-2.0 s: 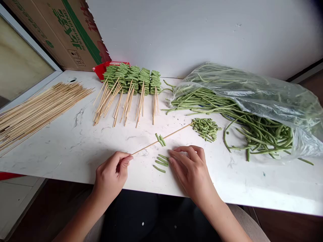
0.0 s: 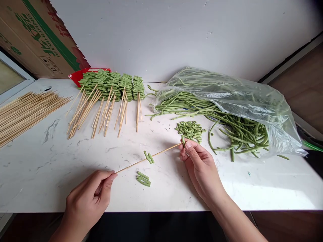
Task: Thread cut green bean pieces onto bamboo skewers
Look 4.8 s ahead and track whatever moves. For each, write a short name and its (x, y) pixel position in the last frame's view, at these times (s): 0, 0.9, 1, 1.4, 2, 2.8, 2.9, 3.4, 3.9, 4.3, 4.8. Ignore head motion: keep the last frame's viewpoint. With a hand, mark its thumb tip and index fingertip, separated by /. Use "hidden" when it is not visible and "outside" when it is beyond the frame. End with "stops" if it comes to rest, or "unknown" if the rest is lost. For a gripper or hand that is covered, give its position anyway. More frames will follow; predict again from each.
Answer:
bamboo skewer with bean pieces: (149, 158) (149, 160) (149, 160) (150, 162) (155, 167) (147, 153) (147, 153) (147, 157) stops
cut green bean piece: (183, 141) (184, 143) (183, 143) (178, 147) (158, 165) (152, 151) (151, 151) (152, 155) stops
cut green bean piece: (143, 175) (143, 175) (143, 175) (143, 175) (143, 175) (143, 175) (142, 173) (183, 140) stops
right hand: (186, 143)/(181, 143) (186, 146)/(185, 150) (185, 146)/(185, 151) (178, 153)/(178, 155) (160, 169)/(160, 166) (146, 178)/(140, 179) (150, 174)/(141, 172) (183, 140)/(180, 141) (183, 140)/(178, 143) stops

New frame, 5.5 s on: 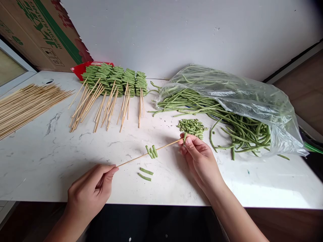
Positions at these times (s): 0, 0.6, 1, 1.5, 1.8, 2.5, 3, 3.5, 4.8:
bamboo skewer with bean pieces: (150, 153) (150, 152) (150, 152) (150, 152) (149, 152) (149, 153) (148, 153) (149, 154) (153, 161)
cut green bean piece: (155, 151) (155, 152) (154, 151) (154, 151) (154, 151) (154, 152) (153, 152) (153, 153) (157, 159)
cut green bean piece: (185, 137) (184, 137) (183, 136) (184, 136) (184, 136) (185, 136) (184, 137) (182, 138) (162, 155)
right hand: (186, 137)/(181, 141) (186, 138)/(180, 139) (186, 138)/(181, 136) (186, 138)/(182, 136) (186, 138)/(182, 136) (186, 138)/(184, 136) (185, 141)/(183, 140) (183, 141)/(180, 143) (161, 160)/(160, 161)

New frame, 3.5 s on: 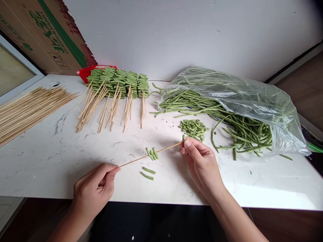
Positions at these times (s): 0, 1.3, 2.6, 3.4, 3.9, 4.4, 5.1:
bamboo skewer with bean pieces: (151, 154) (155, 160) (150, 150) (152, 152) stops
cut green bean piece: (155, 153) (159, 159) (154, 149) stops
cut green bean piece: (184, 138) (164, 155) (157, 148) stops
cut green bean piece: (149, 171) (149, 171) (184, 137) stops
right hand: (185, 141)/(182, 143) (163, 159)/(162, 161) (186, 137)/(181, 137) (188, 137)/(181, 140) (188, 138)/(181, 138) (188, 137)/(181, 138) (188, 138)/(183, 139)

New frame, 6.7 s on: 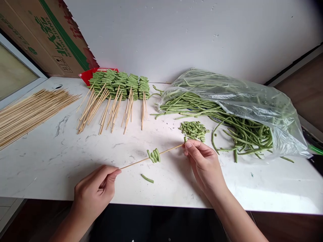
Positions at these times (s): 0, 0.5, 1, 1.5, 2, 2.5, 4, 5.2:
bamboo skewer with bean pieces: (152, 157) (151, 158) (152, 158) (152, 160) (152, 161) (156, 164) (153, 153) (153, 153)
cut green bean piece: (156, 155) (156, 156) (155, 158) (155, 160) (154, 160) (157, 163) (156, 152) (156, 152)
cut green bean piece: (158, 155) (157, 156) (157, 157) (157, 158) (156, 159) (159, 162) (158, 151) (158, 151)
cut green bean piece: (185, 141) (185, 142) (184, 143) (184, 145) (183, 148) (163, 161) (160, 149) (160, 149)
curved cut green bean piece: (147, 179) (147, 179) (147, 179) (147, 179) (147, 179) (147, 179) (187, 138) (185, 139)
right hand: (186, 143)/(185, 145) (185, 145)/(183, 147) (184, 146)/(183, 148) (184, 148)/(182, 149) (182, 151)/(181, 151) (164, 163)/(163, 163) (188, 140)/(185, 138) (185, 142)/(184, 138)

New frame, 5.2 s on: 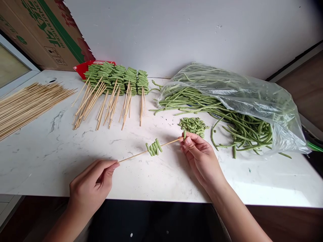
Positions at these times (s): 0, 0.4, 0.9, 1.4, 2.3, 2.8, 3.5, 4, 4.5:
right hand: (185, 138)/(183, 134) (185, 137)/(183, 138) (185, 138)/(184, 139) (186, 138)/(185, 140) (184, 138)/(184, 139) (186, 136)/(181, 138) (185, 137)/(181, 137) (185, 138)/(182, 141) (184, 141)/(182, 149)

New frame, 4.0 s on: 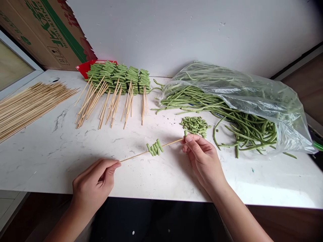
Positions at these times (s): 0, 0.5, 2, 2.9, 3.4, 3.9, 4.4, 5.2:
bamboo skewer with bean pieces: (153, 150) (154, 152) (154, 148) (150, 150) (151, 149) (149, 149) (141, 153) outside
cut green bean piece: (155, 149) (155, 152) (156, 148) (156, 148) (157, 147) (155, 148) (148, 153) outside
cut green bean piece: (157, 148) (157, 150) (159, 147) (158, 147) (159, 146) (157, 147) (151, 153) outside
cut green bean piece: (160, 145) (160, 148) (161, 145) (160, 146) (160, 145) (159, 146) (152, 152) outside
curved cut green bean piece: (186, 134) (186, 137) (165, 145) (162, 146) (163, 145) (161, 145) (155, 153) outside
long green bean: hidden hidden hidden hidden hidden hidden (247, 57) outside
left hand: (113, 163)/(117, 165) (113, 163)/(117, 166) (114, 165)/(117, 167) (113, 166)/(119, 168) (116, 163)/(121, 168) (116, 161)/(120, 167) (112, 158)/(119, 163) outside/(34, 232)
right hand: (186, 137)/(184, 140) (186, 140)/(184, 149) (172, 155)/(169, 147) (215, 136)/(209, 126) (202, 104)/(203, 103) unknown

